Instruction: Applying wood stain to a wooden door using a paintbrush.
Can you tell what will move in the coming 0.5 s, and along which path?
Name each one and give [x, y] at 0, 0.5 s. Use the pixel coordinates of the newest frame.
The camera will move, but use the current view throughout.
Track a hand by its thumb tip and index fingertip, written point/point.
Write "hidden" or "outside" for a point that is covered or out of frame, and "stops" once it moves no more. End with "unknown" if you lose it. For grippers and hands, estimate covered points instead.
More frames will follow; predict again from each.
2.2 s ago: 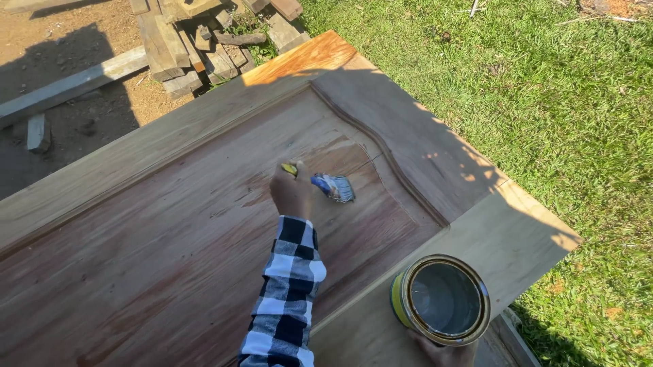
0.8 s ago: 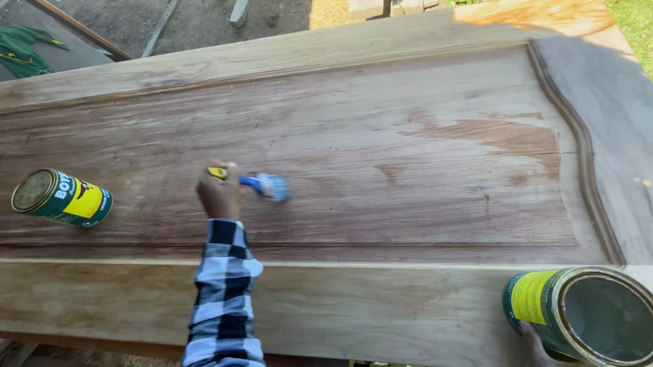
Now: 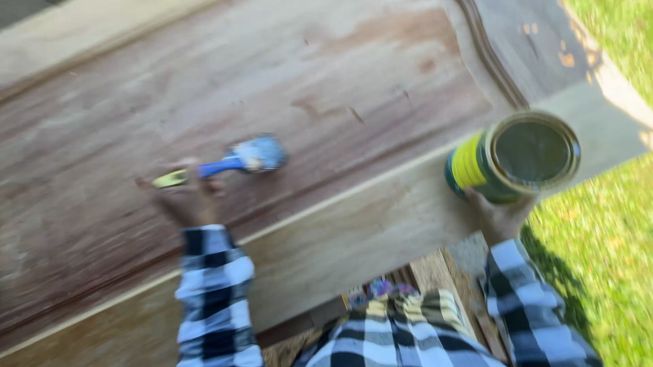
blue paintbrush with yellow handle tip: [229, 164] [134, 213]
left hand: [189, 155]/[189, 162] [100, 207]/[97, 217]
right hand: [467, 190]/[522, 174] [467, 186]/[534, 164]

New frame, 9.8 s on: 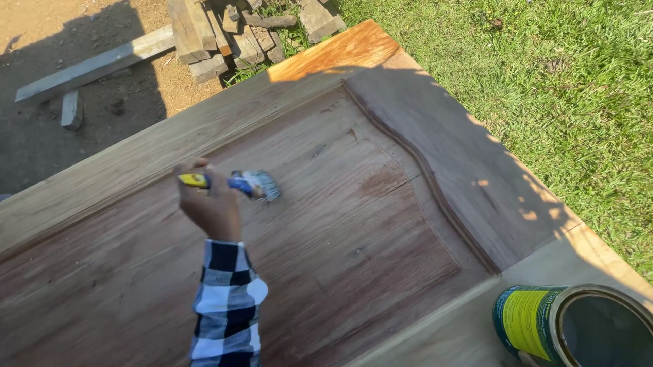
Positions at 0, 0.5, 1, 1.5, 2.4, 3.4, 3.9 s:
blue paintbrush with yellow handle tip: [237, 183] [226, 263] [235, 293] [265, 318] outside outside outside
open green and yellow can of wood stain: hidden [580, 343] [585, 331] [604, 336] outside outside outside
left hand: [215, 165]/[212, 163] [186, 264]/[184, 268] [187, 303]/[183, 305] [220, 327]/[225, 327] outside outside outside

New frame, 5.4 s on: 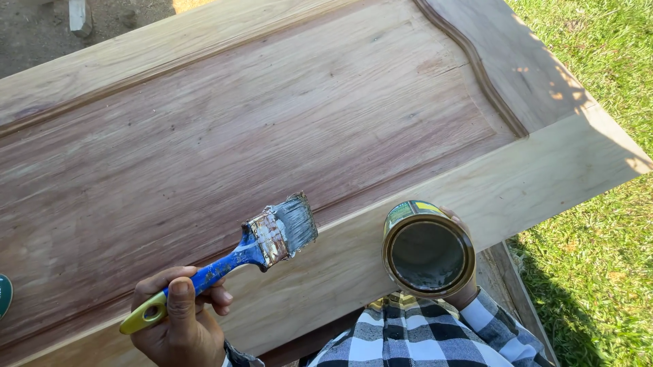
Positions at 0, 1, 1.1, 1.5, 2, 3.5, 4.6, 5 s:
blue paintbrush with yellow handle tip: [239, 256] [243, 251] [244, 251] [240, 253] [241, 253] [237, 263] [426, 275] [435, 266]
left hand: [176, 278]/[190, 278] [186, 266]/[196, 266] [185, 268]/[195, 268] [179, 270]/[191, 272] [184, 267]/[194, 271] [174, 282]/[188, 287] [440, 292]/[434, 273] [435, 289]/[448, 271]
right hand: [426, 262]/[446, 216] [412, 284]/[433, 233] [406, 284]/[427, 231] [409, 286]/[434, 231] [429, 268]/[450, 222] [411, 284]/[458, 222] [427, 268]/[441, 212] [410, 286]/[443, 215]

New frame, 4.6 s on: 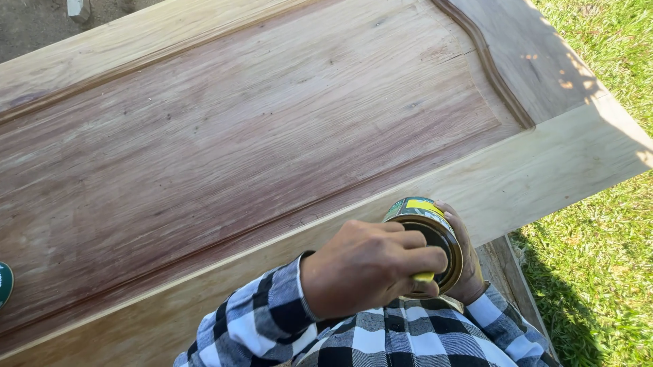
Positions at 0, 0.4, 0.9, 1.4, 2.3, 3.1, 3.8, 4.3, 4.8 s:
blue paintbrush with yellow handle tip: [422, 273] [433, 262] [430, 258] [429, 243] [432, 224] [404, 214] [436, 264] [430, 245] [408, 216]
open green and yellow can of wood stain: [426, 236] [424, 238] [422, 237] [425, 238] [429, 241] [419, 235] [405, 224] [420, 236] [423, 236]
left hand: [437, 292]/[431, 272] [432, 287]/[446, 268] [421, 279]/[438, 265] [433, 264]/[437, 249] [443, 244]/[447, 230] [416, 220]/[412, 212] [430, 285]/[439, 267] [433, 269]/[432, 254] [435, 233]/[423, 225]
right hand: [425, 263]/[441, 206] [407, 281]/[443, 210] [407, 271]/[441, 205] [410, 267]/[444, 206] [409, 268]/[431, 215] [409, 271]/[436, 211] [406, 272]/[425, 204] [402, 270]/[430, 200] [405, 264]/[424, 220]

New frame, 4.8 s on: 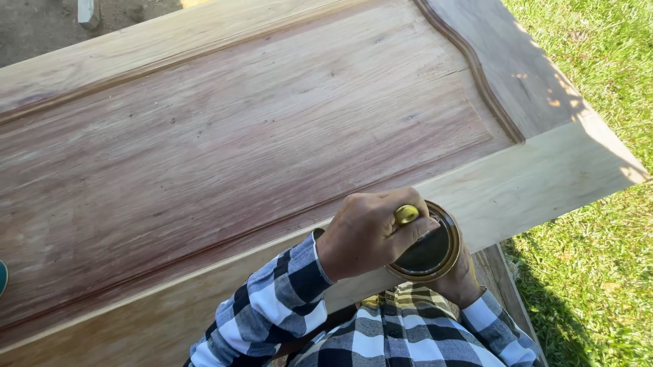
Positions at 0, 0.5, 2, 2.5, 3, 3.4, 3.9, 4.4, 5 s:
blue paintbrush with yellow handle tip: [410, 220] [423, 237] [366, 216] [363, 217] [362, 206] [353, 202] [347, 208] [349, 199] [299, 213]
open green and yellow can of wood stain: [422, 244] [419, 246] [432, 232] [430, 230] [429, 222] [424, 219] [425, 217] [428, 216] [382, 140]
left hand: [436, 237]/[425, 229] [447, 249]/[431, 246] [323, 195]/[327, 202] [319, 202]/[324, 206] [311, 193]/[317, 198] [299, 194]/[302, 197] [293, 200]/[299, 203] [291, 199]/[296, 203] [242, 240]/[251, 235]
right hand: [404, 272]/[423, 228] [398, 269]/[427, 214] [405, 271]/[436, 224] [403, 266]/[426, 227] [401, 258]/[442, 213] [395, 255]/[446, 212] [395, 250]/[441, 210] [399, 250]/[449, 201] [367, 175]/[410, 129]

